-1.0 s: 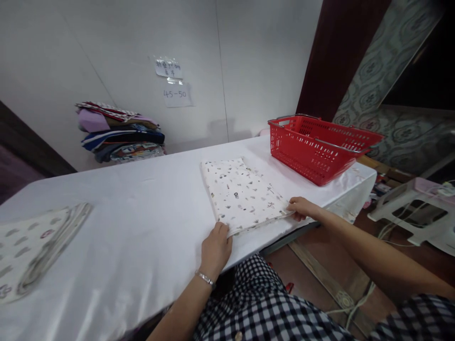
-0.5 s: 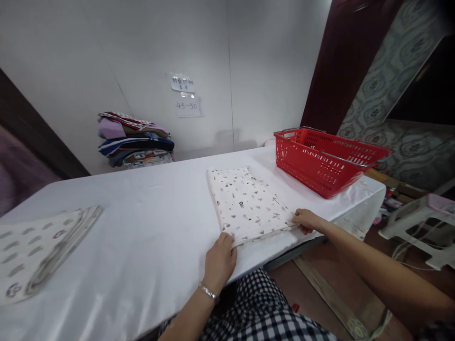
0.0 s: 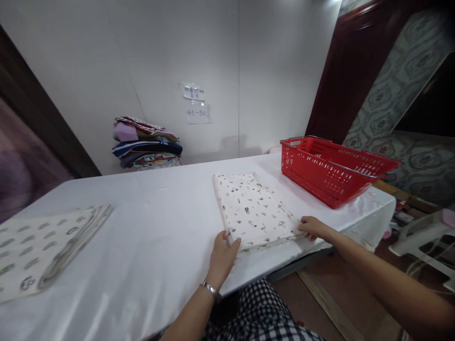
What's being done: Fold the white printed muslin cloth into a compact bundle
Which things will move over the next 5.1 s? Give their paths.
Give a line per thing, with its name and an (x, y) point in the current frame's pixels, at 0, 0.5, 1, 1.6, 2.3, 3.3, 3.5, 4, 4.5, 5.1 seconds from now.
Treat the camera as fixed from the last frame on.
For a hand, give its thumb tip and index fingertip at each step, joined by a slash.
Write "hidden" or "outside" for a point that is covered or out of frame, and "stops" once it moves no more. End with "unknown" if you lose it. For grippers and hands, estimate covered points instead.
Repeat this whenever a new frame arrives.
white printed muslin cloth: (253, 208) (251, 207) (239, 191) (204, 151) (189, 217) stops
left hand: (237, 238)/(227, 232) (234, 233)/(225, 223) (209, 178)/(211, 177) (170, 146)/(169, 137) (136, 251)/(135, 245) (168, 248)/(168, 239) stops
right hand: (299, 230)/(300, 228) (296, 219)/(293, 209) (273, 176)/(269, 173) (242, 160)/(241, 155) (215, 253)/(216, 249) (216, 179)/(217, 181) (213, 178)/(213, 181) (200, 185)/(202, 184) (205, 182)/(205, 182) (211, 175)/(210, 168)

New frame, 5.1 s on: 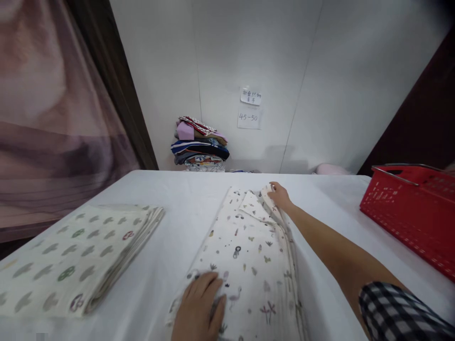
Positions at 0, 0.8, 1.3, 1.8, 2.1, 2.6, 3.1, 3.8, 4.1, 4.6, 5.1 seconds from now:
left hand: (222, 299)/(223, 282) (221, 301)/(224, 284) (221, 301)/(224, 284) (222, 301)/(224, 284) (231, 305)/(232, 287) (288, 339)/(281, 320) (286, 335)/(285, 326) outside/(287, 327) outside/(288, 329) (238, 201)/(232, 198) (232, 192)/(228, 192)
right hand: (269, 194)/(268, 183) (244, 209)/(244, 209) (243, 215)/(243, 213) (262, 197)/(260, 196) (281, 196)/(282, 191) unknown

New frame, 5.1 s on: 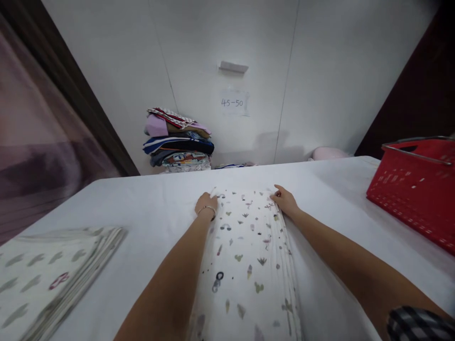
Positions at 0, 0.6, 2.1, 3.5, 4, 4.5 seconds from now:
white printed muslin cloth: (242, 267) (241, 272) (233, 277) (233, 270) stops
left hand: (215, 195)/(211, 195) (232, 202)/(229, 198) (291, 251)/(283, 252) unknown
right hand: (272, 196)/(273, 184) (277, 194)/(279, 184) (294, 257)/(291, 232) (293, 254)/(289, 231) stops

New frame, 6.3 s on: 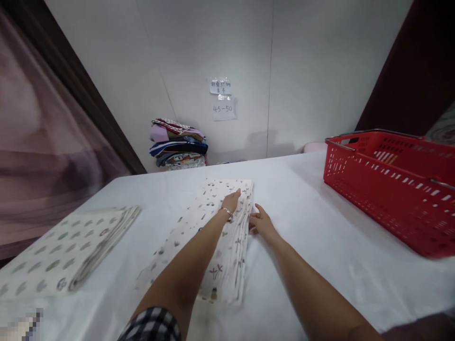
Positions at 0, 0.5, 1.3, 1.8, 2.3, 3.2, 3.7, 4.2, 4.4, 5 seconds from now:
right hand: (250, 218)/(256, 204) (250, 222)/(255, 205) (249, 224)/(253, 205) (249, 224)/(253, 206) (249, 222)/(249, 227) stops

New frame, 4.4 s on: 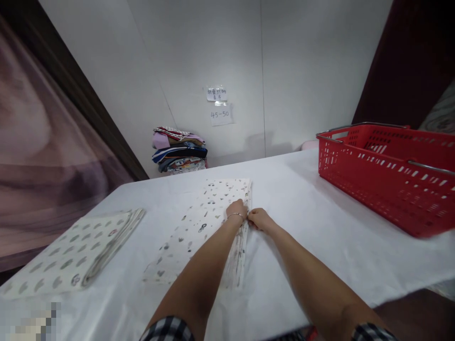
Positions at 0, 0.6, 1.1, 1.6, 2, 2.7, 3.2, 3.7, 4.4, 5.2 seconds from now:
left hand: (245, 207)/(242, 206) (244, 206)/(246, 206) (246, 203)/(245, 203) (240, 200)/(240, 201) (247, 207)/(244, 209) (247, 207)/(247, 208) (249, 207)/(247, 209) (248, 224)/(240, 225) (241, 234)/(240, 235) (240, 254)/(237, 253)

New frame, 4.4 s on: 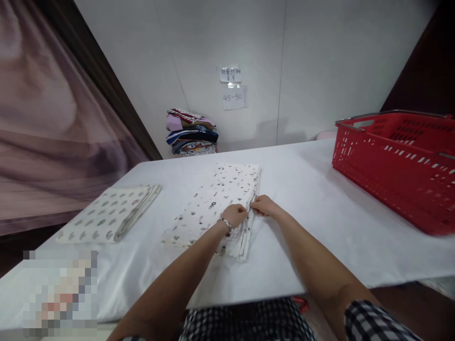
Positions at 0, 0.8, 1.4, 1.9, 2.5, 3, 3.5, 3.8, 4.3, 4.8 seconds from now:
left hand: (246, 214)/(246, 214) (245, 230)/(242, 229) (240, 238)/(239, 240) (238, 235)/(239, 237) (243, 243)/(244, 246) (245, 248)/(244, 247) (245, 246)/(244, 247) (245, 247)/(244, 247) stops
right hand: (252, 207)/(255, 210) (255, 207)/(258, 210) (253, 214)/(258, 222) (251, 222)/(252, 226) (251, 223)/(252, 226) (247, 206)/(251, 210) (248, 204)/(251, 204) (251, 202)/(253, 205) (254, 194)/(255, 197) (255, 189)/(255, 192)

